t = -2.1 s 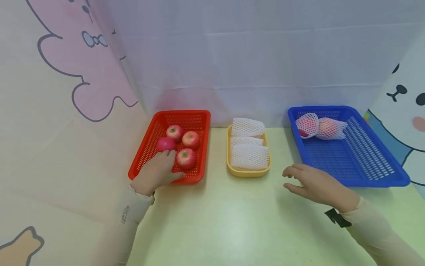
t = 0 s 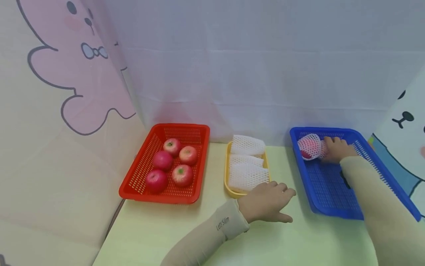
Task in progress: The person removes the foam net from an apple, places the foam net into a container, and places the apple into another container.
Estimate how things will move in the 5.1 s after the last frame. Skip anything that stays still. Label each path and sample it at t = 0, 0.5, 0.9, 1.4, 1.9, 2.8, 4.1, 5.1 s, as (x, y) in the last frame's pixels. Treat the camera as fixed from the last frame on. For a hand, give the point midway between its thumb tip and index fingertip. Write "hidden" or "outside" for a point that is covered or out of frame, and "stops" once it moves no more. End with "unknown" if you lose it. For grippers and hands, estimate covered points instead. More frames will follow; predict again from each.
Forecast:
red-yellow apple: (327, 149) (330, 148) (341, 157) (295, 202) (274, 213) (251, 228) (249, 233) (256, 222)
white foam net: (326, 149) (330, 148) (340, 157) (296, 202) (274, 213) (250, 227) (249, 231) (255, 218)
left hand: (291, 208) (283, 208) (267, 208) (239, 208) (229, 209) (226, 214) (226, 220) (242, 218)
right hand: (323, 150) (331, 149) (341, 157) (294, 195) (274, 206) (249, 224) (249, 228) (253, 215)

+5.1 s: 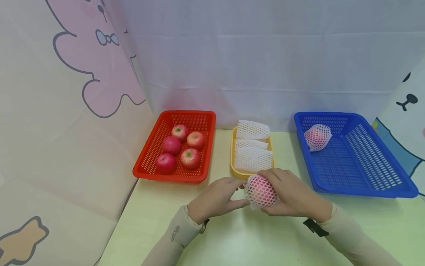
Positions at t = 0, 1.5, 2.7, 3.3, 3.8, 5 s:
red-yellow apple: (263, 191) (242, 185) (213, 180) (209, 179) (205, 177) (198, 121)
white foam net: (262, 191) (254, 187) (252, 143) (250, 143) (257, 144) (257, 144)
left hand: (248, 194) (239, 188) (211, 184) (208, 184) (203, 179) (194, 126)
right hand: (259, 191) (268, 184) (258, 139) (257, 141) (270, 145) (280, 184)

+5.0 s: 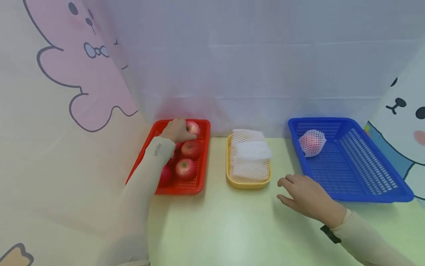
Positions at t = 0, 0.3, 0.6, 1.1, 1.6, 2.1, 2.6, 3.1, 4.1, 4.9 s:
red-yellow apple: (192, 129) (195, 129) (194, 140) stops
pink-red streaked apple: (312, 143) (312, 143) (312, 143) (312, 143) (312, 143) (312, 143) (312, 143) (310, 143) (317, 137) (292, 186)
white foam net: (313, 143) (313, 143) (313, 143) (313, 143) (313, 143) (313, 143) (313, 143) (309, 145) (315, 137) (289, 186)
left hand: (188, 135) (194, 133) (195, 141) (196, 141) (214, 179) (233, 184) (273, 188) (291, 200) (272, 197) (238, 197)
right hand: (278, 192) (280, 194) (279, 194) (280, 193) (279, 197) (289, 185) (318, 148) (309, 140) (317, 139) (288, 186)

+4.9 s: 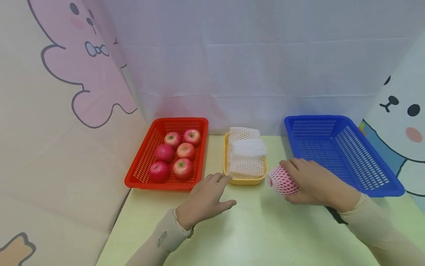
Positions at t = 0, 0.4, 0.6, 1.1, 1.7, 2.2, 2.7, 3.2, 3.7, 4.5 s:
pink-red streaked apple: (286, 180) (254, 200) (251, 203) (247, 205) (249, 204) (248, 205) (248, 203) (253, 197) (250, 197) (241, 198)
white foam net: (283, 180) (252, 200) (249, 204) (245, 206) (247, 205) (246, 205) (246, 204) (251, 197) (249, 197) (246, 198)
left hand: (233, 190) (224, 194) (223, 196) (222, 199) (222, 199) (222, 200) (221, 201) (224, 199) (239, 198) (238, 201)
right hand: (281, 180) (254, 201) (251, 204) (250, 205) (250, 201) (247, 204) (248, 203) (253, 197) (249, 196) (248, 195)

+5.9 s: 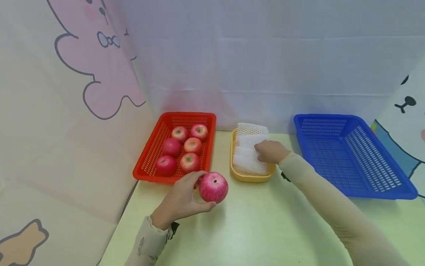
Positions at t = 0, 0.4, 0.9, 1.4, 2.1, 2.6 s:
pink-red streaked apple: (214, 188) (212, 187) (213, 186) (213, 184) (188, 162) (191, 165)
left hand: (212, 190) (210, 190) (211, 188) (211, 186) (188, 165) (191, 169)
right hand: (258, 156) (260, 154) (274, 163) (276, 177) (274, 183) (274, 184)

